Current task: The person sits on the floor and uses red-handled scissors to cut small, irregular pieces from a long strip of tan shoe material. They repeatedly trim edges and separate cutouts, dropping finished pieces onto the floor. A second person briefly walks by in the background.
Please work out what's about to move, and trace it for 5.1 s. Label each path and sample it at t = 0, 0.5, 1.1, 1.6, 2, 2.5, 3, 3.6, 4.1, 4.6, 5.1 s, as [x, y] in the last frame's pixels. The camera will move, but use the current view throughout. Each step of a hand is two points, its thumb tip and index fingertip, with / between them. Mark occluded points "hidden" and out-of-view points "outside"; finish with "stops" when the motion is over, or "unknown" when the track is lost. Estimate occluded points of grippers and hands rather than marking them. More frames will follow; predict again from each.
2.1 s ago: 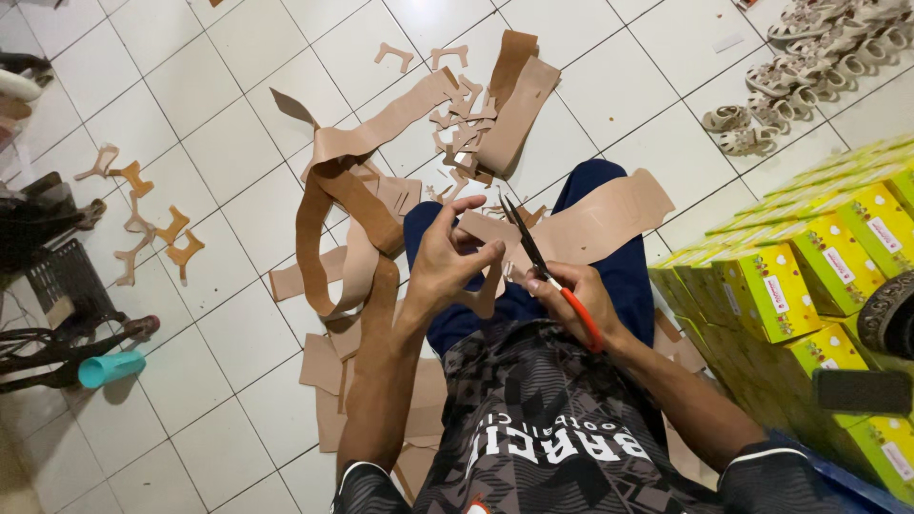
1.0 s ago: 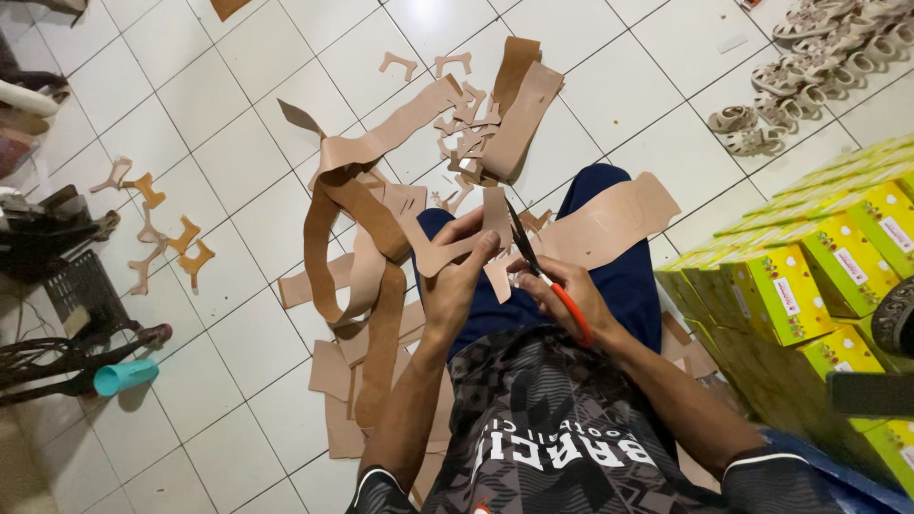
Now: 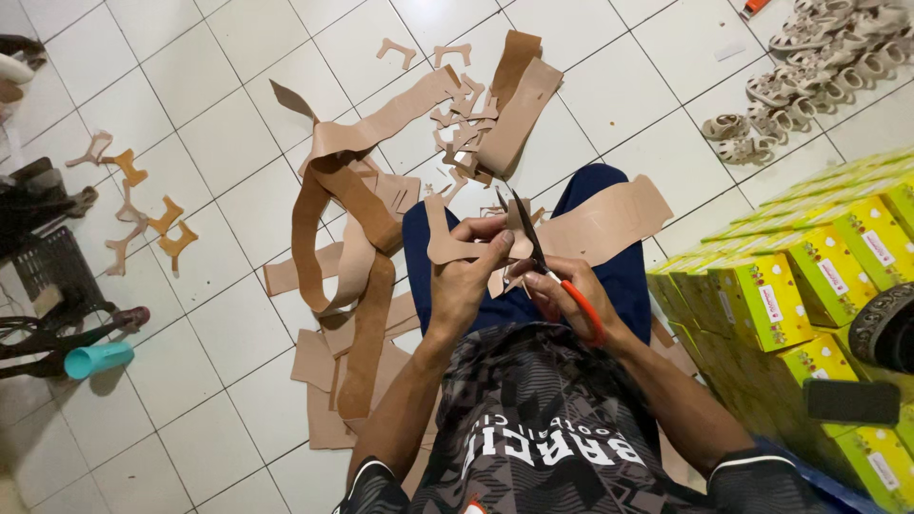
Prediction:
red-handled scissors: [550, 271] [545, 273] [565, 277] [600, 268] [624, 243] [593, 306] [572, 292] [562, 275] [562, 271] [583, 267] [605, 250]
wide tan leather strip: [600, 226] [600, 226] [600, 226] [593, 224] [601, 209] [597, 184] [563, 173] [556, 189] [560, 178] [564, 181] [589, 149]
U-shaped tan leather cutout: [474, 250] [482, 251] [442, 118] hidden hidden hidden hidden hidden hidden hidden hidden
left hand: [506, 236]/[508, 223] [510, 233]/[510, 220] [470, 144]/[467, 147] [543, 258]/[515, 256] [538, 209]/[540, 208] [531, 196]/[532, 189] [509, 216]/[503, 204] [524, 230]/[515, 216] [511, 217]/[511, 216] [521, 220]/[522, 220] [555, 190]/[548, 172]
right hand: [530, 276]/[514, 279] [529, 271]/[527, 294] [554, 274]/[544, 290] [587, 263]/[573, 268] [612, 232]/[603, 218] [582, 302]/[570, 317] [565, 287]/[545, 293] [546, 266]/[539, 283] [556, 273]/[541, 289] [573, 266]/[560, 276] [587, 251]/[599, 264]

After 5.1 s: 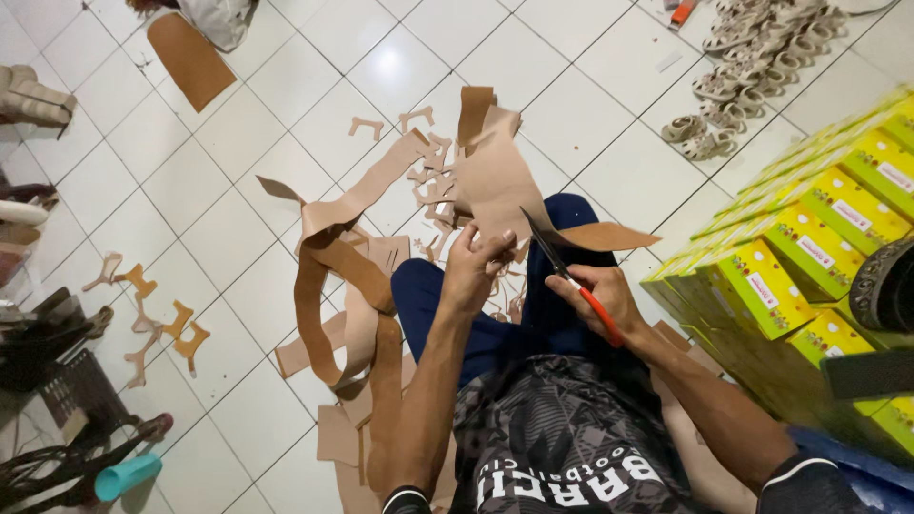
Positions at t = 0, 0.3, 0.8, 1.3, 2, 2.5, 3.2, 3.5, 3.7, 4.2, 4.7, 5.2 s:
red-handled scissors: [568, 278] [579, 280] [563, 294] [561, 305] [560, 306] [557, 313] [558, 336] [561, 334] [560, 329] [562, 336] [569, 340] [583, 347]
wide tan leather strip: [514, 200] [562, 187] [566, 215] [557, 226] [559, 233] [548, 232] [539, 246] [543, 241] [544, 245] [545, 249] [551, 252] [561, 259]
left hand: [507, 235]/[500, 219] [521, 217]/[506, 186] [520, 249]/[511, 215] [515, 257]/[509, 223] [507, 257]/[507, 248] [499, 267]/[500, 259] [505, 277]/[493, 255] [508, 275]/[499, 246] [513, 281]/[504, 253] [513, 280]/[501, 248] [520, 284]/[506, 255] [514, 276]/[513, 258]
right hand: [551, 283]/[567, 292] [568, 280]/[565, 284] [552, 290]/[540, 306] [545, 307]/[564, 325] [541, 308]/[564, 337] [538, 312]/[541, 333] [539, 334]/[541, 350] [533, 325]/[530, 335] [530, 321]/[538, 341] [539, 328]/[537, 340] [542, 320]/[532, 324] [539, 326]/[532, 325]

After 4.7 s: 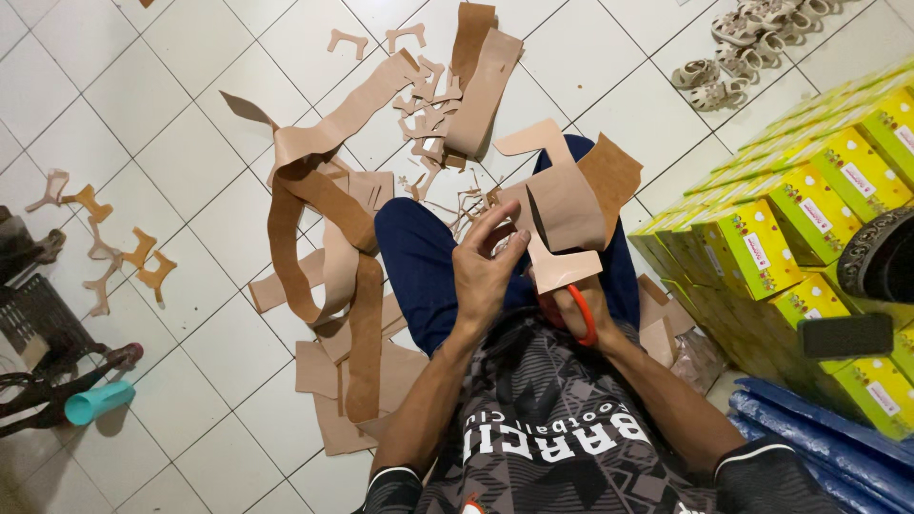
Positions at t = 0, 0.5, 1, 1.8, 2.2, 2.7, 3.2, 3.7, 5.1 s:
red-handled scissors: [571, 297] [586, 305] [582, 299] [562, 285] [557, 289] [562, 301] [536, 287] [535, 290] [531, 269]
wide tan leather strip: [571, 201] [581, 211] [581, 206] [587, 184] [590, 183] [573, 207] stops
U-shaped tan leather cutout: hidden hidden hidden [580, 235] [578, 241] [517, 260] [475, 291] [450, 274] [414, 212]
left hand: [528, 234]/[514, 201] [523, 226]/[522, 205] [515, 226]/[514, 208] [527, 235]/[520, 219] [521, 232]/[518, 220] [488, 234]/[484, 231] [468, 244]/[464, 240] [479, 250]/[469, 251] [460, 217]/[435, 180]
right hand: [545, 274]/[533, 277] [541, 281]/[533, 279] [546, 274]/[537, 283] [546, 270]/[538, 289] [539, 276]/[535, 297] [532, 296]/[537, 305] [530, 300]/[530, 306] [519, 301]/[514, 291] [518, 280]/[512, 265]

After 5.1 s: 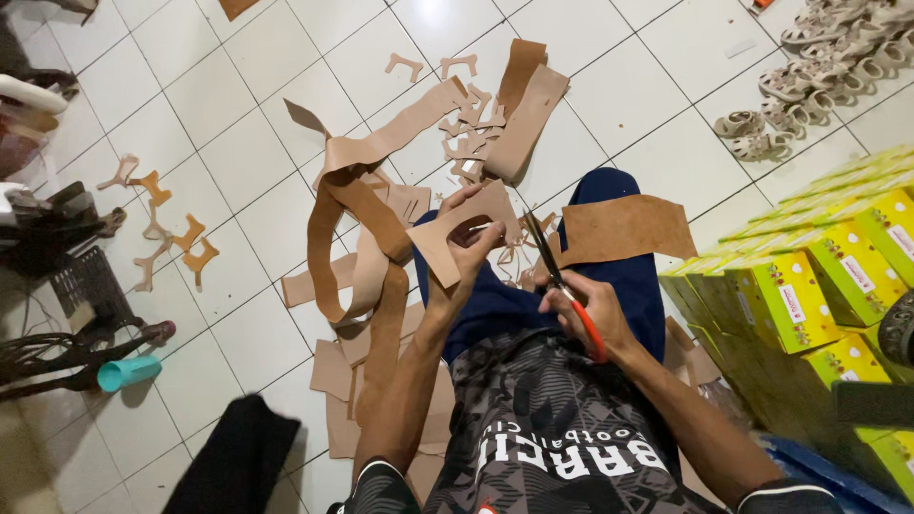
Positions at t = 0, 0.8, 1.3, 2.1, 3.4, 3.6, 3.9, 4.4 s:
U-shaped tan leather cutout: [457, 217] [460, 229] [469, 237] [501, 254] [478, 228] [483, 233] [486, 211] [501, 199]
left hand: [499, 226]/[479, 190] [503, 237]/[486, 199] [502, 235]/[497, 218] [523, 251]/[517, 238] [515, 250]/[510, 227] [525, 257]/[518, 239] [521, 256]/[509, 232] [511, 246]/[501, 213]
right hand: [546, 293]/[542, 279] [536, 293]/[534, 290] [539, 297]/[538, 303] [540, 288]/[538, 304] [541, 294]/[534, 298] [540, 289]/[528, 284] [540, 293]/[529, 292] [542, 300]/[543, 305]

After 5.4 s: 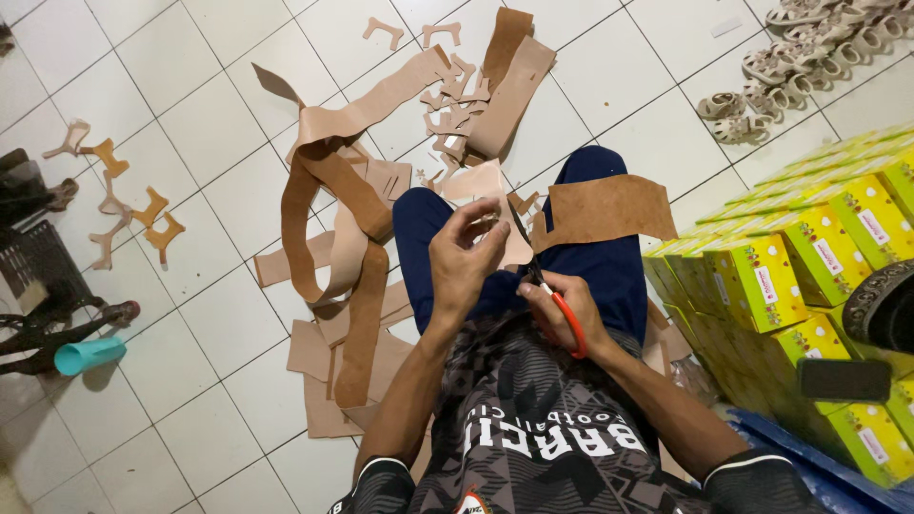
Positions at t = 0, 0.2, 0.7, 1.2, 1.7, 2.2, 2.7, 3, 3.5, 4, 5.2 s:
red-handled scissors: [544, 287] [542, 281] [546, 283] [557, 289] [556, 273] [548, 271] [551, 272] [556, 275] [540, 257] [542, 252] [559, 265]
U-shaped tan leather cutout: [500, 208] [501, 208] [513, 214] [522, 232] [537, 259] [538, 259] [536, 275] [518, 273] [497, 247] [480, 233] [488, 228]
left hand: [507, 228]/[494, 202] [508, 229]/[498, 200] [520, 237]/[508, 204] [516, 233]/[497, 207] [520, 238]/[512, 213] [523, 241]/[516, 217] [527, 249]/[513, 209] [519, 248]/[499, 195] [526, 237]/[498, 207] [509, 220]/[479, 187] [513, 221]/[515, 202]
right hand: [526, 285]/[522, 298] [526, 284]/[512, 279] [531, 283]/[529, 298] [537, 286]/[534, 300] [532, 276]/[517, 275] [526, 275]/[517, 280] [536, 272]/[526, 270] [537, 280]/[531, 283] [526, 262]/[520, 269] [527, 247]/[515, 257] [539, 267]/[519, 269]

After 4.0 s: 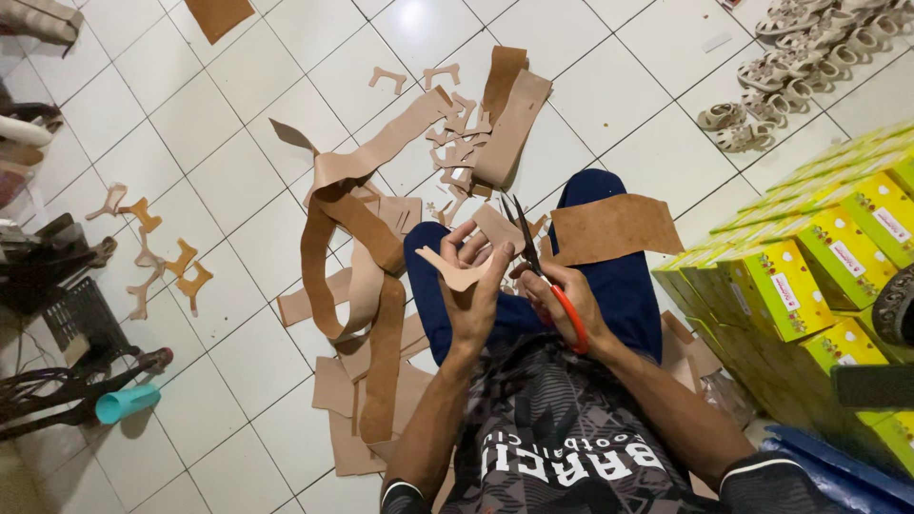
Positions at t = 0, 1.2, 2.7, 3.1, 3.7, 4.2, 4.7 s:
red-handled scissors: [541, 277] [559, 288] [596, 313] [628, 309] [625, 276] [577, 345] [547, 334]
wide tan leather strip: [607, 230] [607, 230] [607, 230] [613, 219] [616, 243] [561, 246] [554, 233]
U-shaped tan leather cutout: [480, 263] [486, 258] [459, 124] hidden hidden hidden hidden
left hand: [506, 249]/[476, 220] [509, 250]/[510, 231] [503, 198]/[477, 180] [576, 250]/[573, 217] [557, 297]/[558, 282] [496, 267]/[479, 279] [481, 256]/[463, 269]
right hand: [526, 273]/[517, 283] [539, 291]/[522, 294] [584, 306]/[572, 320] [610, 304]/[600, 312] [604, 276]/[635, 252] [567, 345]/[570, 346] [533, 339]/[536, 338]

